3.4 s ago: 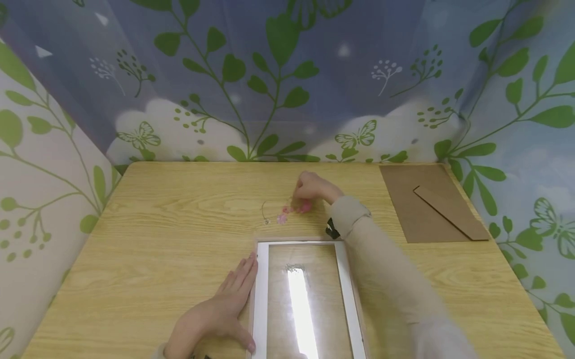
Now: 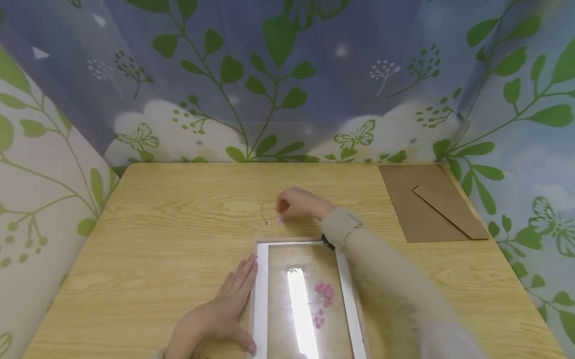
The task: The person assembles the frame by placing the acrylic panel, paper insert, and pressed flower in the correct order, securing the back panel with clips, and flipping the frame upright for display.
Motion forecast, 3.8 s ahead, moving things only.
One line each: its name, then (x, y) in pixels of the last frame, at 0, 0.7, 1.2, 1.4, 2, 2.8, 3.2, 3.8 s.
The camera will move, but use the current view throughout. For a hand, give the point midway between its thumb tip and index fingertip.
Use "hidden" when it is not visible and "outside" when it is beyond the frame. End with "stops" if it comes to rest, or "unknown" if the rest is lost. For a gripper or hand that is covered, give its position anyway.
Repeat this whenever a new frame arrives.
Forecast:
small pale pink pressed flower: (280, 219) (281, 224) (282, 229) (282, 229) (286, 222) (320, 270) stops
right hand: (280, 214) (282, 220) (281, 225) (283, 226) (288, 221) (319, 259) (318, 261) (279, 216)

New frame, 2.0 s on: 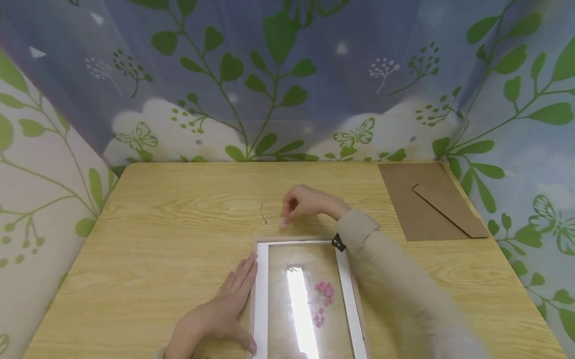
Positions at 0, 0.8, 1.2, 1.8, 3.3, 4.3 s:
small pale pink pressed flower: (286, 221) (320, 269) stops
right hand: (287, 220) (319, 258) (318, 260) (279, 215) (277, 210) (274, 205)

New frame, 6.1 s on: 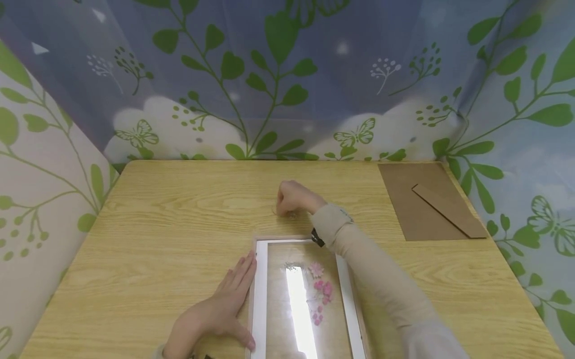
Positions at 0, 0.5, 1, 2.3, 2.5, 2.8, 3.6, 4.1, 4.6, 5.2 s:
dark pink pressed flower sprig: (321, 297) (321, 297) (321, 297) (321, 297) (321, 297) (321, 297) (321, 297) (321, 297) (319, 295) (320, 280)
small pale pink pressed flower: (315, 270) (315, 270) (315, 270) (315, 270) (315, 270) (315, 270) (315, 270) (315, 270) (315, 269) (314, 256)
thin curved green flower stem: (275, 213) (277, 219) (284, 242) (286, 309) (285, 308) (286, 311) (290, 313) (289, 311) (288, 311) (289, 295)
wooden picture frame with clear panel and white mat: (305, 300) (305, 300) (305, 300) (305, 300) (305, 300) (305, 300) (305, 300) (305, 300) (305, 300) (305, 285)
right hand: (285, 210) (283, 214) (284, 238) (295, 297) (295, 286) (287, 300) (291, 296) (348, 281) (348, 293) (345, 276)

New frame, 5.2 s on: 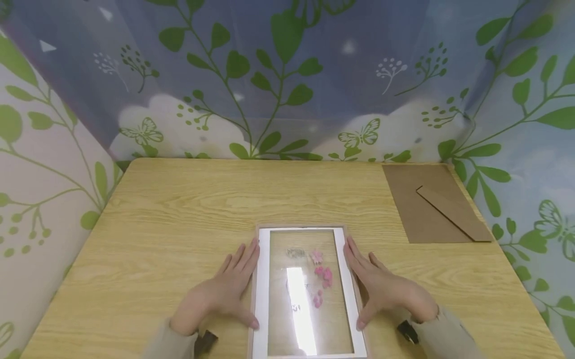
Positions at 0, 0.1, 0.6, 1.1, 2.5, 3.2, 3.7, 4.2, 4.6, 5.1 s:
dark pink pressed flower sprig: (322, 281) (322, 276) (318, 246) (316, 219) (315, 219) (315, 219) (315, 219) hidden hidden hidden
small pale pink pressed flower: (316, 256) (315, 251) (313, 226) (311, 202) (311, 201) (311, 201) (311, 201) hidden hidden hidden
thin curved green flower stem: (290, 295) (290, 289) (288, 257) (288, 229) (289, 229) (289, 229) (289, 229) hidden hidden hidden
wooden picture frame with clear panel and white mat: (306, 285) (305, 280) (303, 250) (302, 224) stops
brown back panel with stand: (434, 202) (434, 202) (434, 202) (434, 202) (428, 208) (415, 204) (360, 208) (314, 219) (304, 221) (302, 221)
right hand: (347, 277) (346, 272) (340, 242) (337, 216) (430, 209) (419, 201) (369, 205) (327, 215) (318, 220) (313, 218)

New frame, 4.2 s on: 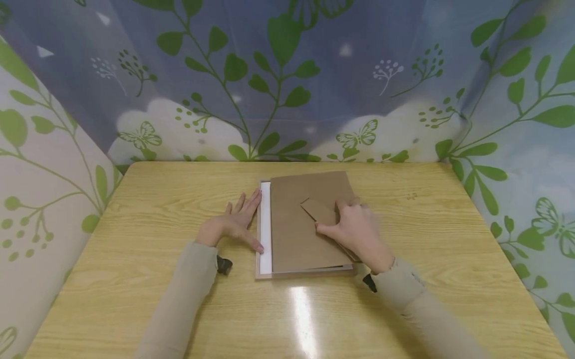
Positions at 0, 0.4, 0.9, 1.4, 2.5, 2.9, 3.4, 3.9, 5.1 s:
brown back panel with stand: (314, 220) (303, 222) stops
right hand: (326, 216) (317, 221) (312, 219) (312, 222) (312, 226) (311, 230) (313, 229) (342, 228) (346, 236)

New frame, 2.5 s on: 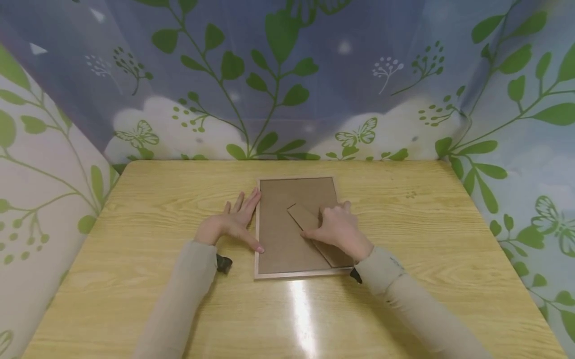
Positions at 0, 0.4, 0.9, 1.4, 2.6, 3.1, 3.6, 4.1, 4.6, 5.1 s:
right hand: (311, 226) (311, 230) (313, 229) (341, 227) (345, 236) (329, 193) (302, 179) stops

